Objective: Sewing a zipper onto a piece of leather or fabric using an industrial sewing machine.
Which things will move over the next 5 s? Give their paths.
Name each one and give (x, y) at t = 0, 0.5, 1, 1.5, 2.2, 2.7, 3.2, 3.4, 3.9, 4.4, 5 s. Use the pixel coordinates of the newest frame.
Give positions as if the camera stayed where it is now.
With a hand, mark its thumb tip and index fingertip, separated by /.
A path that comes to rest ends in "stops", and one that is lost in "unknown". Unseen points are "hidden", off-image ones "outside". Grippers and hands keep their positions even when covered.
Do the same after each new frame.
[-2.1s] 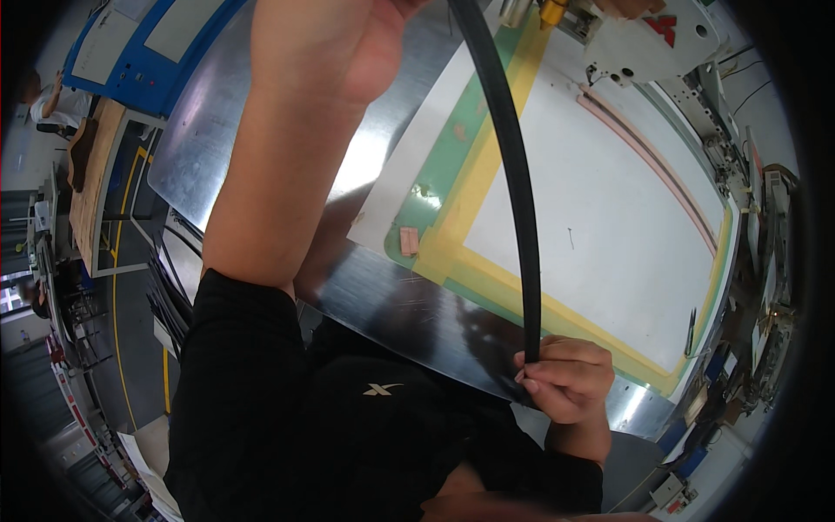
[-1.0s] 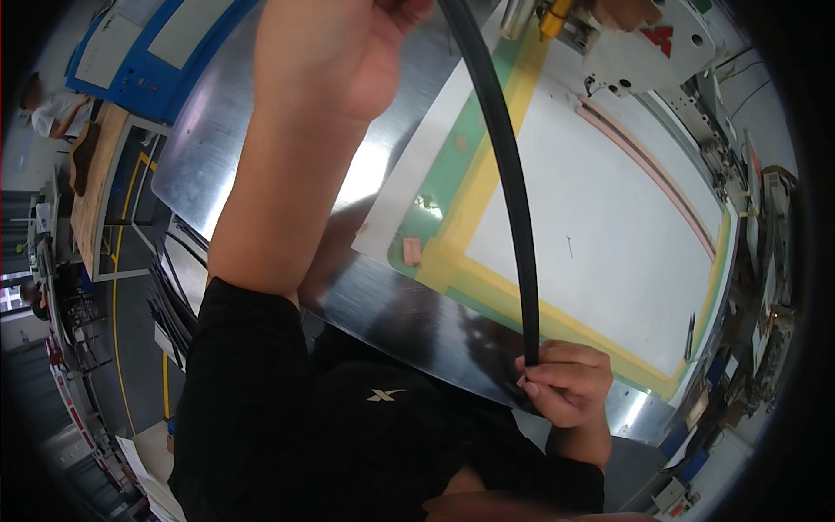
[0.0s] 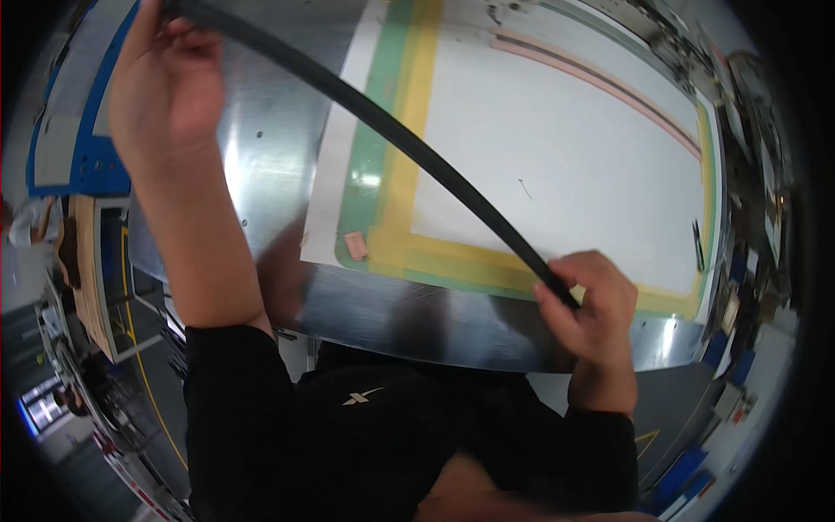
black leather strap with metal clasp: (398, 134) (475, 132) (486, 124) (477, 114) (471, 104) (471, 101) (485, 132) (475, 143) (483, 126) (546, 119) (548, 181)
left hand: (141, 12)/(157, 4) (117, 34)/(123, 43) (110, 38)/(118, 46) (105, 42)/(117, 47) (99, 44)/(110, 53) (92, 47)/(113, 31) (91, 55)/(111, 40) (99, 55)/(111, 42) (109, 45)/(122, 25) (106, 41)/(116, 33) (477, 193)/(511, 139)
right hand: (539, 285)/(555, 265) (615, 244)/(643, 227) (637, 252)/(670, 235) (640, 257)/(671, 237) (649, 259)/(675, 240) (653, 263)/(675, 242) (645, 262)/(675, 242) (634, 251)/(669, 234) (655, 274)/(678, 244) (715, 250)/(693, 256) (693, 251)/(666, 243)

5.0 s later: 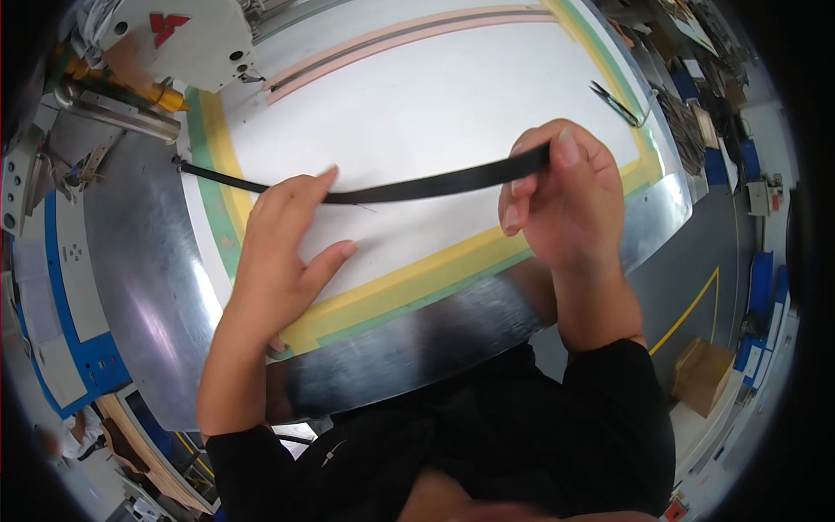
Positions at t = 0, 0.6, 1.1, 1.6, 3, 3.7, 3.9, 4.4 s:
black leather strap with metal clasp: (352, 197) (181, 163) (93, 159) (411, 11) outside outside outside outside
left hand: (335, 236)/(322, 174) (213, 185)/(256, 123) (241, 379)/(202, 158) (388, 374)/(422, 281) (387, 372)/(409, 315) (375, 349)/(399, 305) (383, 356)/(403, 314) (398, 359)/(415, 336)
right hand: (566, 133)/(521, 154) (406, 267)/(367, 199) (225, 350)/(230, 268) outside unknown

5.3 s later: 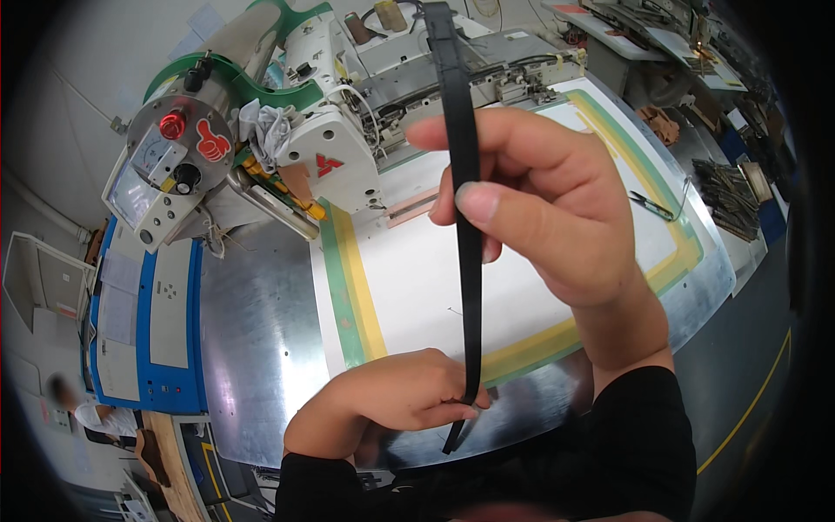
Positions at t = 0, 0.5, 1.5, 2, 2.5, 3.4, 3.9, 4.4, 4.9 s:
black leather strap with metal clasp: (468, 215) (471, 224) (473, 227) (472, 231) (468, 235) (467, 241) (449, 259) (306, 343) (229, 498)
left hand: (473, 416)/(484, 405) (472, 414)/(484, 400) (468, 405)/(482, 391) (469, 403)/(479, 391) (469, 402)/(481, 389) (470, 401)/(478, 387) (470, 398)/(482, 376) (301, 347)/(299, 309) (225, 496)/(225, 489)
right hand: (471, 189)/(414, 136) (473, 188)/(421, 143) (476, 193)/(423, 143) (476, 199)/(420, 148) (474, 201)/(419, 153) (468, 207)/(418, 161) (447, 237)/(396, 197) (383, 298)/(369, 289) (387, 324)/(398, 324)

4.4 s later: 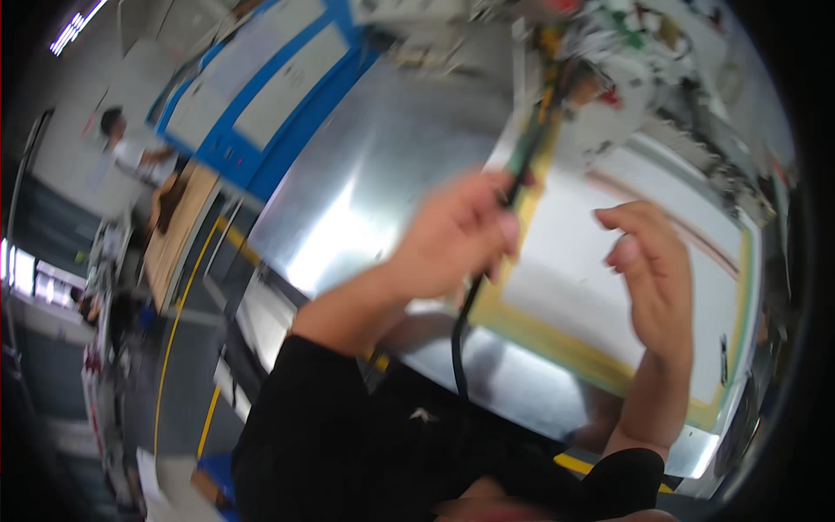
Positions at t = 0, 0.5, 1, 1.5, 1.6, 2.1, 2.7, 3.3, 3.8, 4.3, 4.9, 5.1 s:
black leather strap with metal clasp: (502, 215) (219, 293) (221, 279) (302, 323) (304, 323) hidden hidden hidden hidden hidden hidden hidden
black leather strap with metal clasp: hidden hidden hidden hidden hidden hidden (254, 381) (229, 327) (561, 177) (614, 289) (620, 227) (636, 228)
left hand: (505, 217)/(514, 182) (217, 289)/(222, 282) (216, 276)/(220, 274) (301, 322)/(306, 320) (306, 323)/(308, 321) (294, 359)/(297, 362) (279, 408)/(279, 416) (228, 340)/(233, 341) (418, 322)/(421, 295) (479, 267)/(475, 260) (544, 214)/(539, 216) (565, 210)/(559, 206)
right hand: (617, 241)/(602, 223) (533, 253)/(531, 259) (538, 243)/(534, 248) (539, 250)/(534, 253) (540, 248)/(535, 250) (550, 244)/(543, 244) (566, 239)/(561, 240) (527, 266)/(523, 262) (416, 334)/(413, 284) (709, 308)/(691, 310) (606, 292)/(613, 267) (598, 231)/(599, 215)

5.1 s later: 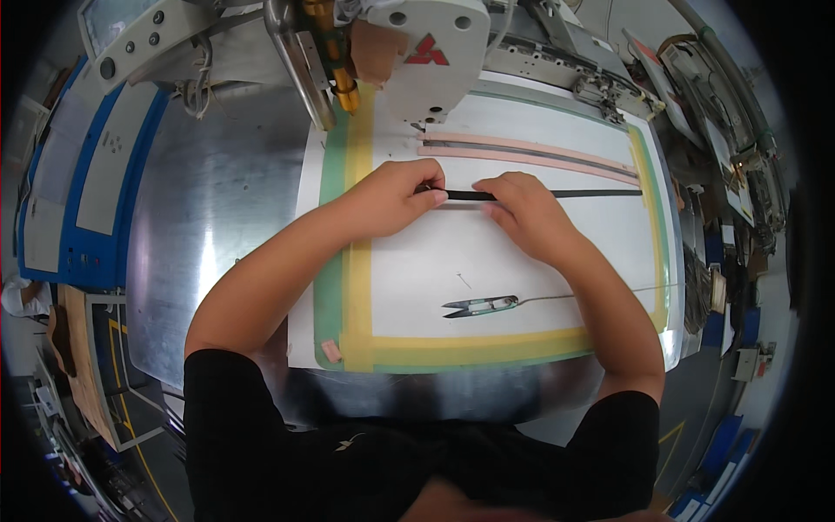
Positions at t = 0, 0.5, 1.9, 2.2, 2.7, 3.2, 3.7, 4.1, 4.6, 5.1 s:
black leather strap with metal clasp: (535, 194) (517, 142) (519, 141) (522, 143) (516, 142) (521, 144) (505, 149) (519, 152) (530, 152) (523, 155)
left hand: (442, 201)/(433, 197) (419, 181)/(394, 139) (376, 173)/(419, 147) (379, 172)/(420, 145) (388, 167)/(416, 145) (387, 167)/(414, 145) (385, 165)/(411, 144) (378, 164)/(404, 141) (385, 164)/(409, 144) (395, 168)/(418, 144)
right hand: (488, 211)/(484, 191) (483, 155)/(464, 141) (474, 153)/(446, 151) (472, 157)/(449, 152) (449, 142)/(455, 130) (443, 145)/(459, 126) (537, 156)/(558, 140) (596, 169)/(617, 160) (644, 175)/(658, 166) (640, 187)/(636, 169)

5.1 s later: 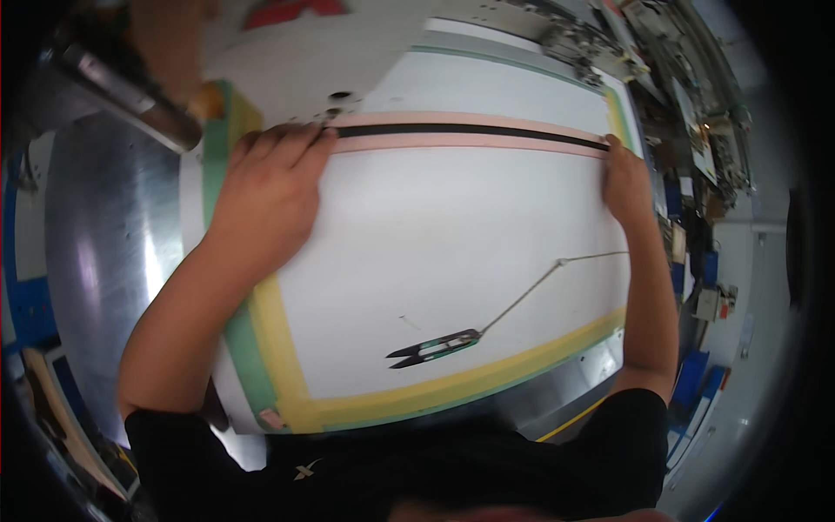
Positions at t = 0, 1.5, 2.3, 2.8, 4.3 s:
left hand: (300, 173)/(328, 134) (312, 206)/(312, 174) (327, 200)/(317, 135) (327, 199)/(315, 136) (333, 206)/(318, 136)
right hand: (617, 161)/(611, 139) (403, 165)/(381, 138) (398, 162)/(379, 155) (400, 155)/(376, 142) (399, 164)/(379, 151)

